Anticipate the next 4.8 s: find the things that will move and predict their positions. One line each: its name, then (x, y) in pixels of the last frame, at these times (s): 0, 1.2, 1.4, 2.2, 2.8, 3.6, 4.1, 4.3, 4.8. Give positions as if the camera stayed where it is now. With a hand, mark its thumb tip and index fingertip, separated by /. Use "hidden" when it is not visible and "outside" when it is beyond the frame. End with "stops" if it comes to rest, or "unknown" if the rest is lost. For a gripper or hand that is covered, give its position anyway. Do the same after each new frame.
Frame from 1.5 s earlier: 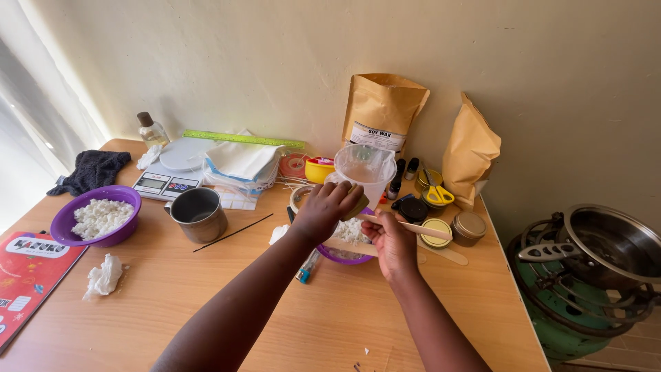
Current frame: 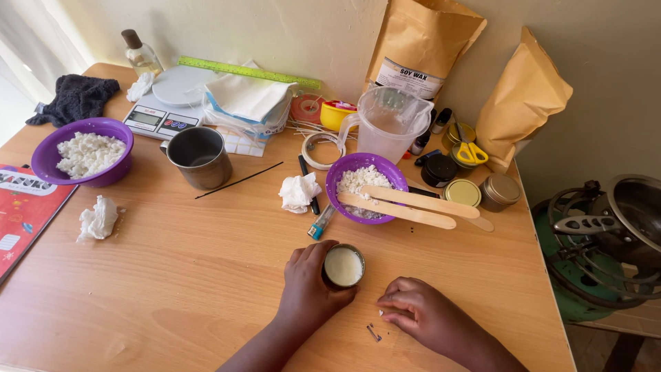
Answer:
small round metal tin with white wax: (343, 267) (364, 279) stops
left hand: (354, 290)/(337, 247) (360, 317)/(335, 243) (354, 324)/(325, 264) (324, 370)/outside outside outside/(284, 362) (331, 348)/(290, 300) (329, 341)/(298, 300) (327, 350)/(305, 312)
right hand: (383, 317)/(374, 307) (387, 182)/(381, 173) (415, 181)/(417, 172) (400, 282)/(392, 251) (374, 339)/(361, 309) (394, 357)/(392, 324) (408, 263)/(399, 253) (407, 253)/(395, 248) (412, 243)/(415, 244)

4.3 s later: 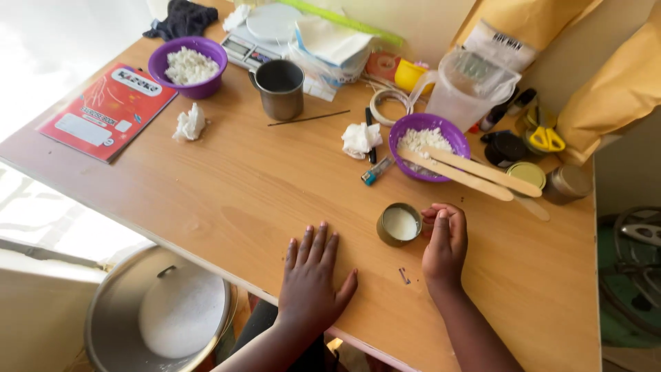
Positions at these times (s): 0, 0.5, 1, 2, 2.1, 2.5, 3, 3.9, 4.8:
flat wooden craft stick: (483, 172) (483, 172) (483, 172) (483, 172) (483, 172) (483, 172) (486, 177) (474, 173) (458, 183)
flat wooden craft stick: (455, 176) (455, 176) (455, 176) (455, 176) (455, 176) (455, 176) (455, 176) (382, 152) (369, 159)
left hand: (356, 272)/(336, 233) (352, 279)/(340, 245) (391, 269)/(368, 199) (393, 159)/(388, 160) (376, 145)/(379, 154) (454, 209)/(460, 201) (423, 178)/(421, 167) (378, 154)/(381, 153) (343, 144)/(371, 154)
right hand: (444, 213)/(433, 209) (450, 210)/(453, 212) (489, 209)/(486, 211) (539, 192)/(508, 199) (529, 195)/(508, 195) (501, 204)/(493, 209) (476, 210)/(479, 194) (499, 200)/(537, 205) (453, 210)/(460, 195)

